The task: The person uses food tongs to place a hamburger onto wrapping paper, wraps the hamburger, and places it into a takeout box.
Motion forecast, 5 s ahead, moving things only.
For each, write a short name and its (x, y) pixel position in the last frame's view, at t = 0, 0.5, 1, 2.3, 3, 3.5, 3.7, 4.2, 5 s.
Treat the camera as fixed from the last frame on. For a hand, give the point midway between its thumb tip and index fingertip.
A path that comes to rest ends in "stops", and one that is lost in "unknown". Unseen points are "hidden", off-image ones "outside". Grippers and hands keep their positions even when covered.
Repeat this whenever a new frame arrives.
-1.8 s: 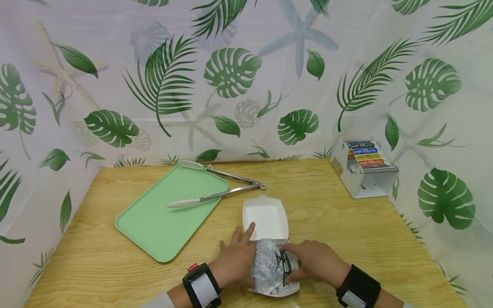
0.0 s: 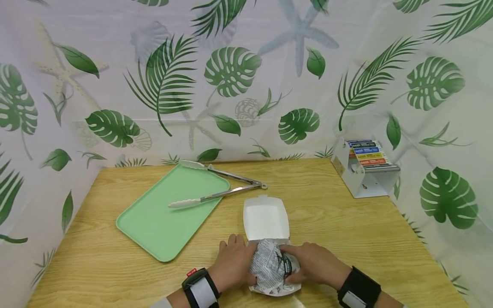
white and red clamshell takeout box: (269, 240) (268, 239) (268, 239) (268, 241) (270, 241) (272, 262) (272, 268) (268, 272) (267, 258)
hamburger wrapped in printed paper: (272, 266) (271, 265) (272, 264) (278, 282) (278, 282) (278, 282) (278, 282) hidden hidden
left hand: (263, 255) (263, 255) (263, 254) (251, 207) (256, 203) (260, 241) (261, 259) (263, 270) (262, 250)
right hand: (288, 258) (291, 260) (291, 256) (292, 204) (294, 200) (300, 236) (299, 252) (290, 277) (288, 250)

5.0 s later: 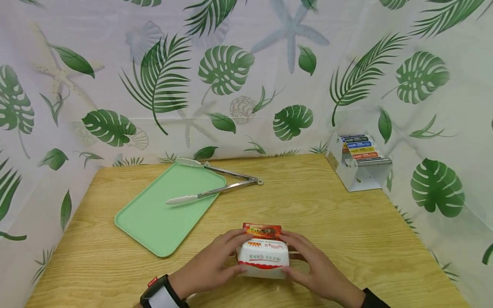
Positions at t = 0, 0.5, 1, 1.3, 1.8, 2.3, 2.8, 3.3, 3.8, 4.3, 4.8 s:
white and red clamshell takeout box: (263, 251) (255, 230) (255, 226) stops
left hand: (258, 243) (250, 212) (251, 210) (251, 210) (251, 210) (248, 211) (250, 209) (252, 213) (252, 214) stops
right hand: (283, 242) (275, 210) (271, 204) (269, 203) (268, 207) (268, 208) (269, 208) (262, 211) stops

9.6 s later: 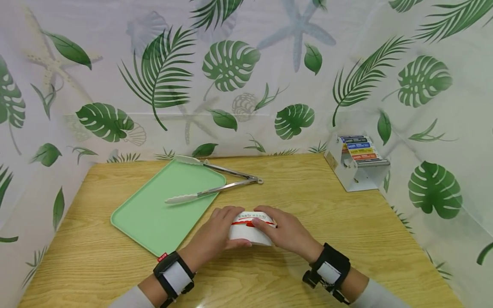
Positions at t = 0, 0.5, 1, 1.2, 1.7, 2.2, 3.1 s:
right hand: (260, 210) (259, 210) (259, 211) (259, 211) (267, 211) stops

